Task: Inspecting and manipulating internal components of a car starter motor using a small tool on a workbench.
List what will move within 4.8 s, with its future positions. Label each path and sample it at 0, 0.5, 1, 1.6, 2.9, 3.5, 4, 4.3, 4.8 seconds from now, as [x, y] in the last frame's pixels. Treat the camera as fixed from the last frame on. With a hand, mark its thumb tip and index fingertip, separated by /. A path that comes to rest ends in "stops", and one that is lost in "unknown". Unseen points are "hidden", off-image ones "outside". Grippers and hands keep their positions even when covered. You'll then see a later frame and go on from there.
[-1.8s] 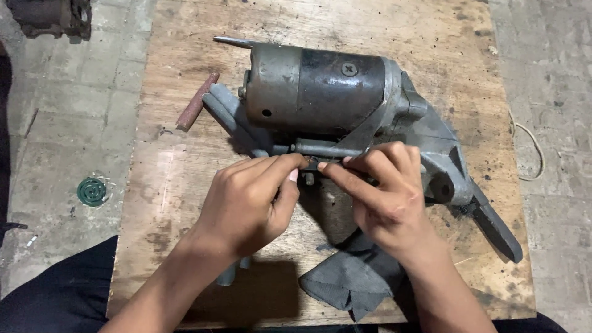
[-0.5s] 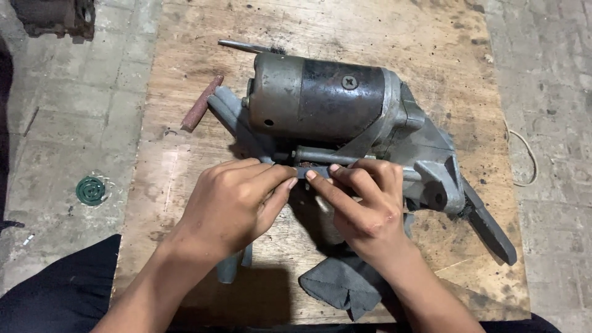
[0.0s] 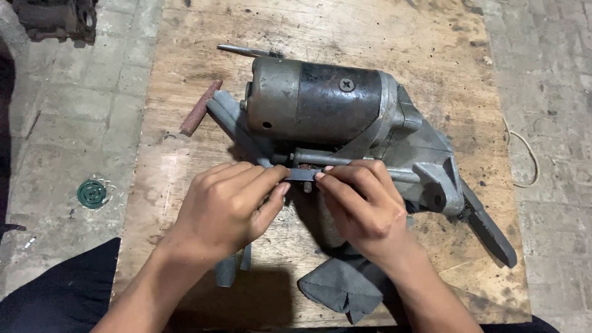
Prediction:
small dark folded sandpaper strip: [303, 174] [313, 169] [318, 167] [311, 169] [308, 170] [306, 170] [318, 168] [330, 168] [327, 166]
left hand: [284, 184]/[285, 174] [288, 172]/[295, 165] [295, 168]/[300, 162] [290, 166]/[293, 164] [285, 173]/[279, 191] [282, 179]/[287, 183] [303, 174]/[309, 164] [287, 171]/[299, 154] [290, 165]/[297, 149]
right hand: [322, 181]/[320, 174] [345, 172]/[328, 169] [340, 176]/[333, 171] [335, 178]/[326, 171] [332, 178]/[325, 172] [342, 175]/[321, 166] [330, 173]/[328, 169] [341, 186]/[345, 171] [352, 177]/[339, 166]

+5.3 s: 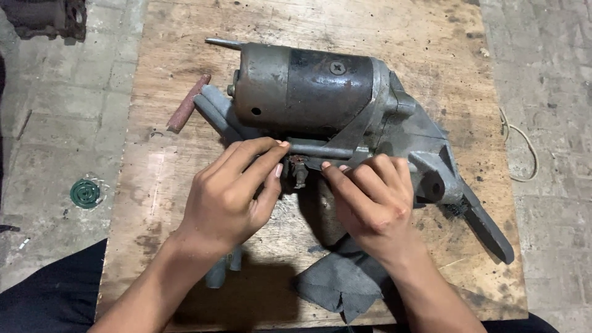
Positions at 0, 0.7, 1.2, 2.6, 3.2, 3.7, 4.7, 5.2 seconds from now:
left hand: [272, 163]/[286, 146] [273, 167]/[287, 147] [280, 164]/[286, 147] [285, 168]/[295, 155] [282, 160]/[298, 154] [273, 158]/[288, 154] [284, 156]/[292, 154] [286, 158]/[290, 152]
right hand: [334, 168]/[327, 165] [343, 165]/[323, 164] [342, 167]/[327, 168] [333, 163]/[330, 165] [334, 168]/[327, 167] [342, 171]/[332, 166] [329, 179]/[330, 172] [340, 167]/[330, 166]

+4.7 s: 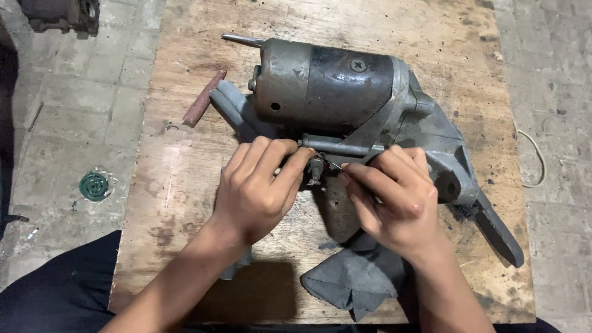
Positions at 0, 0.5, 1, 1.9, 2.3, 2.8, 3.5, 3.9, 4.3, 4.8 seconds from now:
small dark folded sandpaper strip: [334, 165] [336, 163] [332, 162] [323, 156] [334, 159] [325, 153] [328, 157] [329, 160] [327, 165] [358, 160]
right hand: [344, 176]/[346, 169] [355, 165]/[345, 164] [343, 170]/[346, 169] [338, 157]/[335, 156] [342, 168]/[349, 164] [333, 160]/[336, 159] [330, 167]/[340, 163] [333, 169]/[341, 167] [333, 175]/[339, 172] [363, 171]/[368, 168]

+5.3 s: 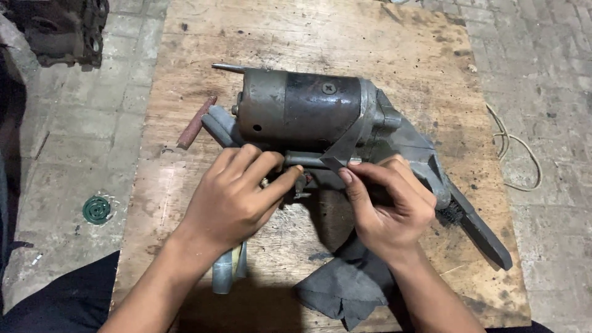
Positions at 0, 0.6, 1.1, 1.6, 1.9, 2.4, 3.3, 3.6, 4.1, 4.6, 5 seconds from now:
small dark folded sandpaper strip: [336, 165] [318, 175] [317, 173] [316, 173] [315, 173] [314, 174] [312, 174] [314, 174] stops
left hand: [285, 180]/[295, 167] [278, 172]/[286, 162] [274, 185]/[278, 175] [283, 199]/[272, 194] [273, 195]/[268, 191] [260, 189]/[264, 181] [286, 180]/[291, 175] [283, 182]/[286, 177] [282, 183]/[291, 175] [303, 190]/[303, 183] [313, 187]/[308, 186]
right hand: [342, 173]/[352, 167] [323, 181]/[330, 176] [322, 179]/[331, 173] [321, 179]/[330, 173] [324, 178]/[323, 174] [321, 183]/[321, 173] [324, 177]/[317, 174] [327, 177]/[323, 173] [327, 181]/[322, 179] [325, 185]/[321, 185] [326, 182]/[324, 181]

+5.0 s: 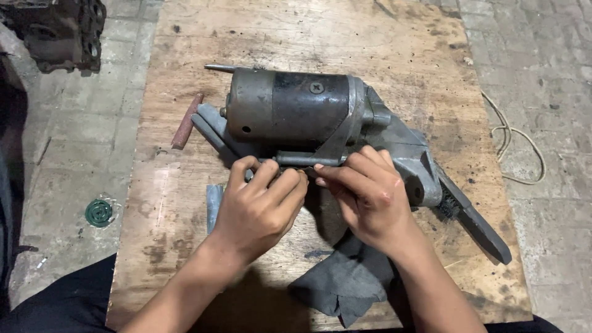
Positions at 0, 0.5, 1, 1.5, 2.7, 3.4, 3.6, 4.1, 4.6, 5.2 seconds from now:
small dark folded sandpaper strip: [312, 172] [312, 170] [316, 181] [303, 188] [297, 193] [298, 192] [300, 189] [302, 184] [304, 187] [306, 190]
left hand: [307, 182]/[303, 181] [303, 182]/[299, 177] [291, 184]/[287, 170] [227, 182]/[232, 170] [273, 197]/[269, 193] [273, 197]/[268, 196] [275, 198]/[270, 195] [283, 194]/[277, 194] [281, 197]/[278, 196] [276, 197]/[273, 193]
right hand: [321, 177]/[319, 175] [323, 175]/[320, 173] [319, 193]/[329, 195] [307, 191]/[317, 204] [313, 189]/[310, 204] [309, 188]/[313, 200] [309, 190]/[318, 213] [302, 190]/[314, 210] [306, 196]/[316, 193] [314, 212]/[322, 211]

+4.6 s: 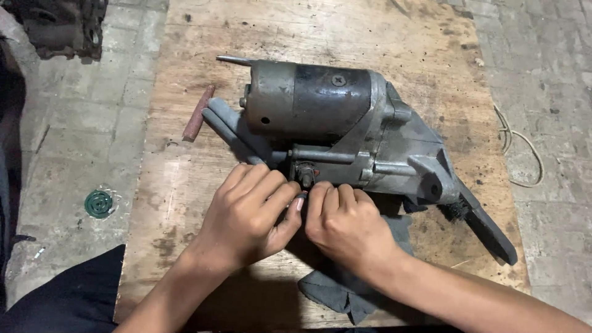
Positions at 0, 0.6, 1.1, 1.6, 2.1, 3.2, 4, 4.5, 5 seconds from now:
small dark folded sandpaper strip: [317, 184] [318, 188] [321, 182] [341, 198] [333, 198] [331, 176] [330, 177] [343, 173] [340, 175]
left hand: [298, 194]/[294, 193] [293, 194]/[289, 190] [285, 190]/[283, 191] [242, 175]/[240, 165] [293, 175]/[293, 166] [292, 175]/[296, 165] [299, 177]/[301, 161] [303, 181]/[298, 164] [311, 181]/[309, 168]
right hand: [320, 194]/[329, 190] [325, 209]/[334, 209] [324, 189]/[347, 214] [342, 173]/[347, 212] [336, 179]/[342, 210] [345, 188]/[349, 191] [339, 185]/[350, 202] [348, 194]/[363, 199] [359, 191]/[353, 210]

